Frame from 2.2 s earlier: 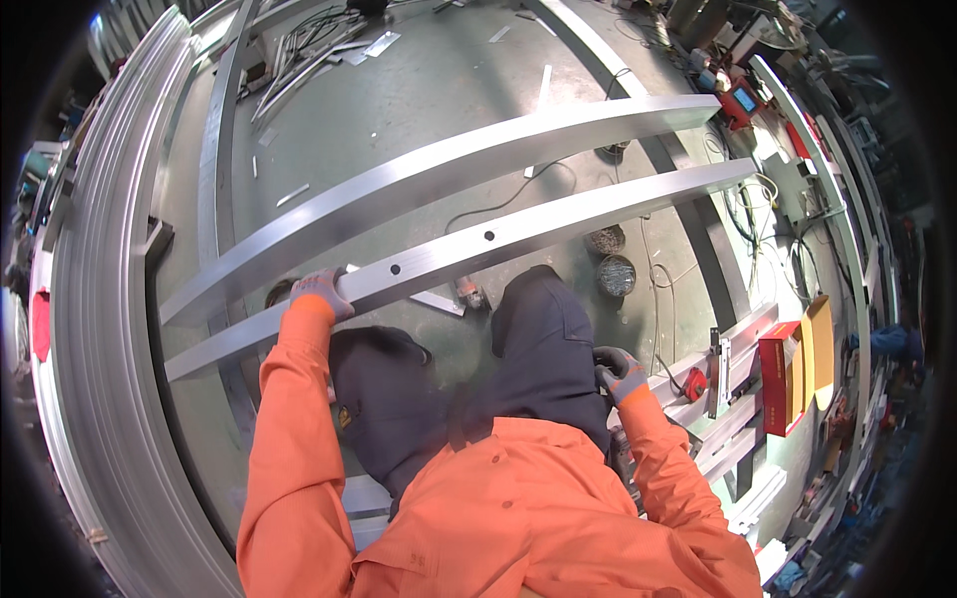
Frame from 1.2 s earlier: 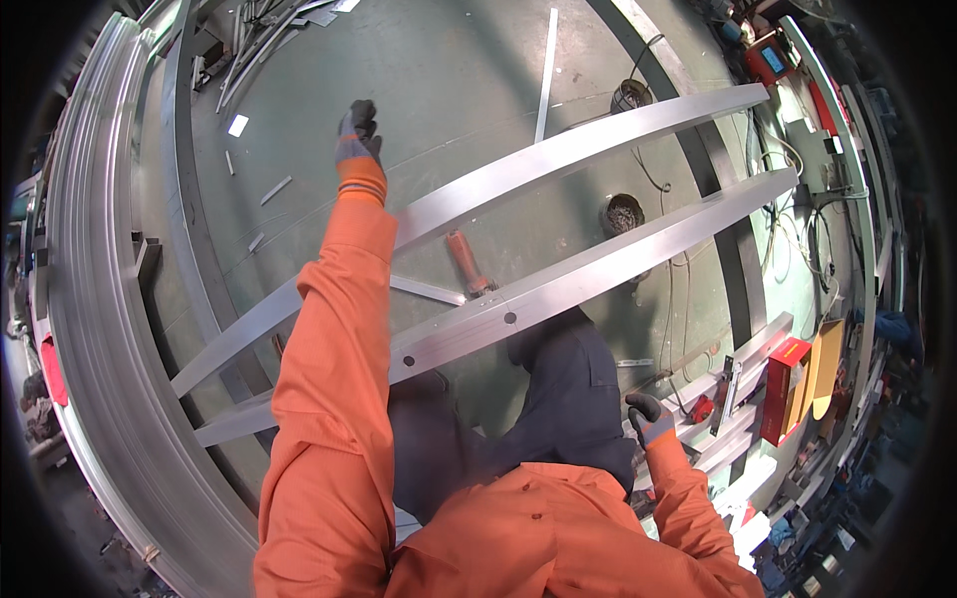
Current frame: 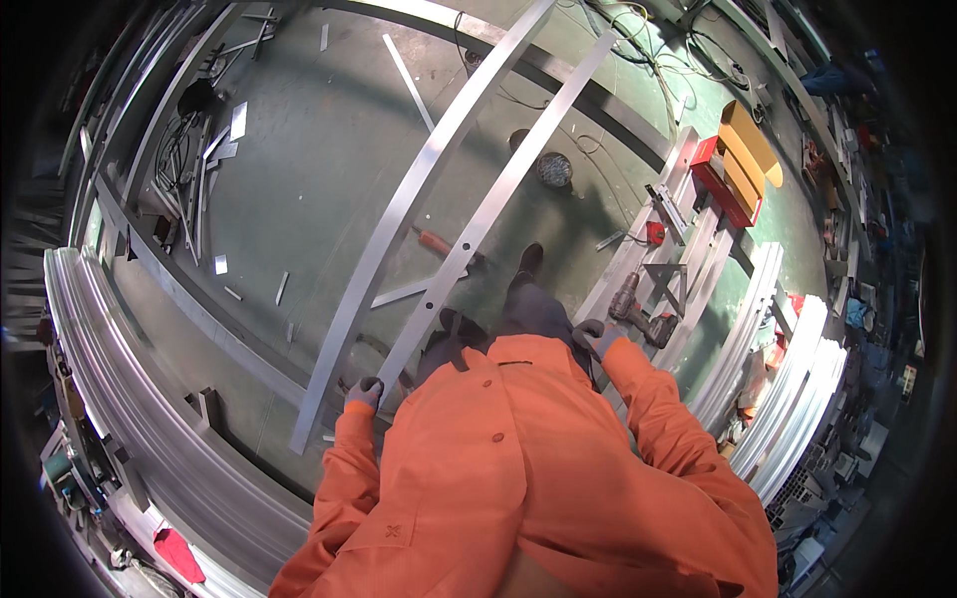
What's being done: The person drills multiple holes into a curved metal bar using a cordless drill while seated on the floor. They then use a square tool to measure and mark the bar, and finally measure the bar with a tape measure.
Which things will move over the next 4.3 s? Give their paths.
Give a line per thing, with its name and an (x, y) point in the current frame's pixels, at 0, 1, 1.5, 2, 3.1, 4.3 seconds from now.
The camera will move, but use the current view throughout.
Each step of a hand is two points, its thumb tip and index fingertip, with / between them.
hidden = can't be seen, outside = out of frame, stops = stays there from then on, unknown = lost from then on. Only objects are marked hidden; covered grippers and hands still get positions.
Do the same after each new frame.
aluminum bar with drilled holes: (476, 235) (476, 235) (476, 235) (476, 235) (496, 219) (448, 215)
plain aluminum bar: (401, 209) (401, 209) (401, 209) (401, 209) (424, 198) (427, 212)
left hand: (379, 382)/(378, 377) (397, 347)/(393, 340) (435, 298)/(430, 293) (450, 256)/(444, 254) (373, 334)/(343, 310) (366, 336)/(348, 321)
right hand: (577, 334)/(588, 333) (605, 316)/(601, 317) (636, 298)/(630, 297) (632, 333)/(624, 335) (493, 218)/(528, 215) (433, 167)/(464, 168)

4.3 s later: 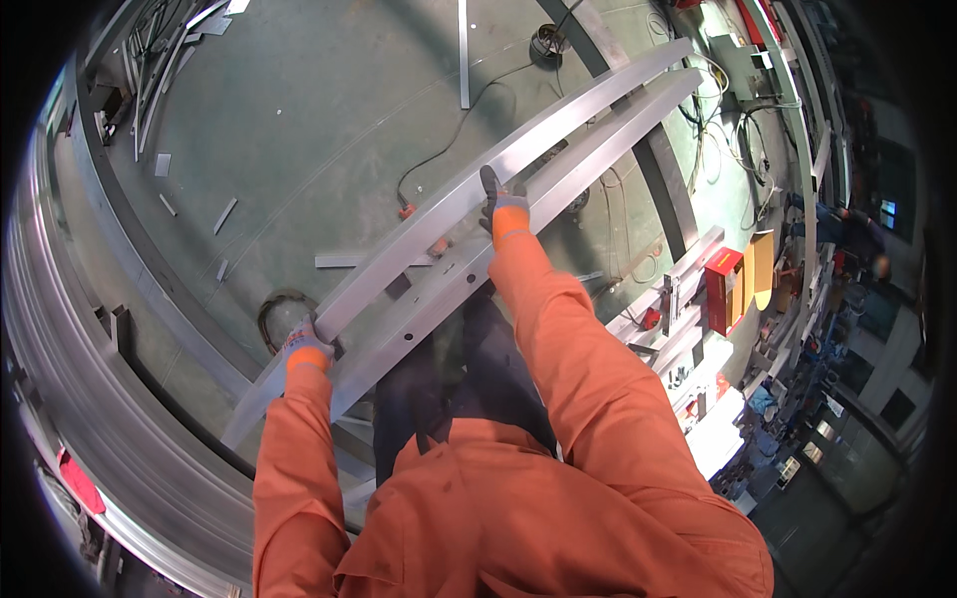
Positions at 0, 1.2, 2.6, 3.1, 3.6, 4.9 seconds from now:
aluminum bar with drilled holes: (486, 257) (486, 257) (480, 190) (447, 160) (418, 161) (418, 161)
plain aluminum bar: (441, 214) (505, 295) (533, 266) (533, 266) (522, 253) (509, 210)
left hand: (330, 347)/(307, 316) (400, 419)/(378, 392) (314, 340)/(297, 309) (309, 319)/(282, 283) (404, 394)/(384, 358) (384, 338)/(361, 300)
right hand: (480, 175)/(510, 185) (528, 270)/(543, 280) (499, 150)/(512, 168) (499, 176)/(509, 176) (572, 396)/(580, 395) (653, 300)/(661, 286)

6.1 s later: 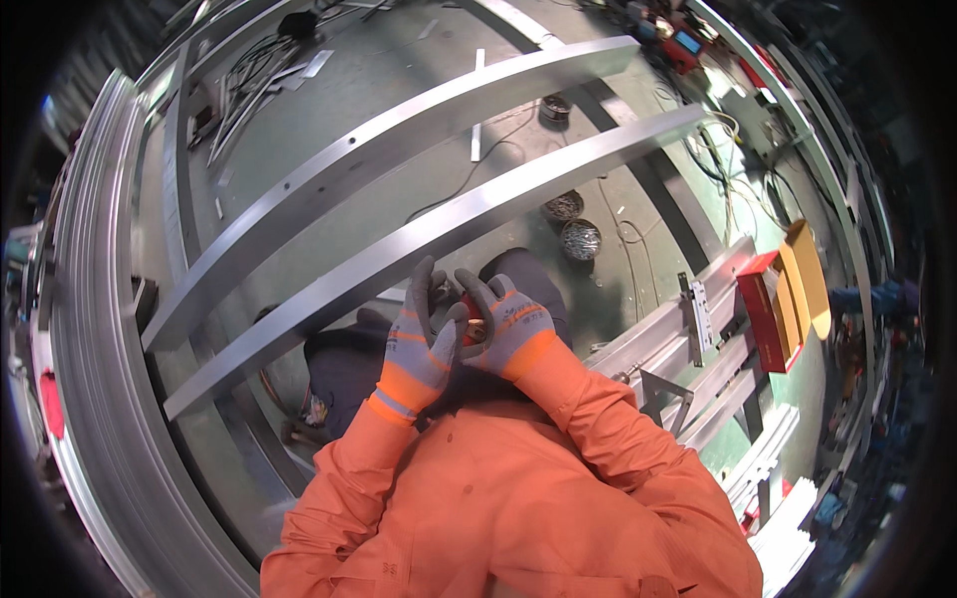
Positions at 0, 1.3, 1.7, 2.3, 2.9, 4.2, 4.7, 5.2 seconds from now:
red tape measure: (468, 317) (312, 405) (382, 334) (374, 327) (368, 327) (368, 322) (363, 311) (295, 309)
thin marking pencil: hidden hidden hidden hidden hidden hidden (547, 214) (590, 268)
left hand: (455, 317)/(434, 265) (294, 398)/(297, 390) (388, 320)/(388, 320) (374, 314)/(371, 316) (366, 315)/(365, 317) (370, 312)/(368, 312) (360, 305)/(358, 307) (301, 302)/(289, 303)
right hand: (460, 353)/(466, 267) (724, 217)/(720, 215) (522, 234)/(519, 242) (528, 197)/(525, 206) (520, 197)/(517, 205) (522, 202)/(522, 206) (528, 201)/(525, 207) (581, 252)/(582, 245)

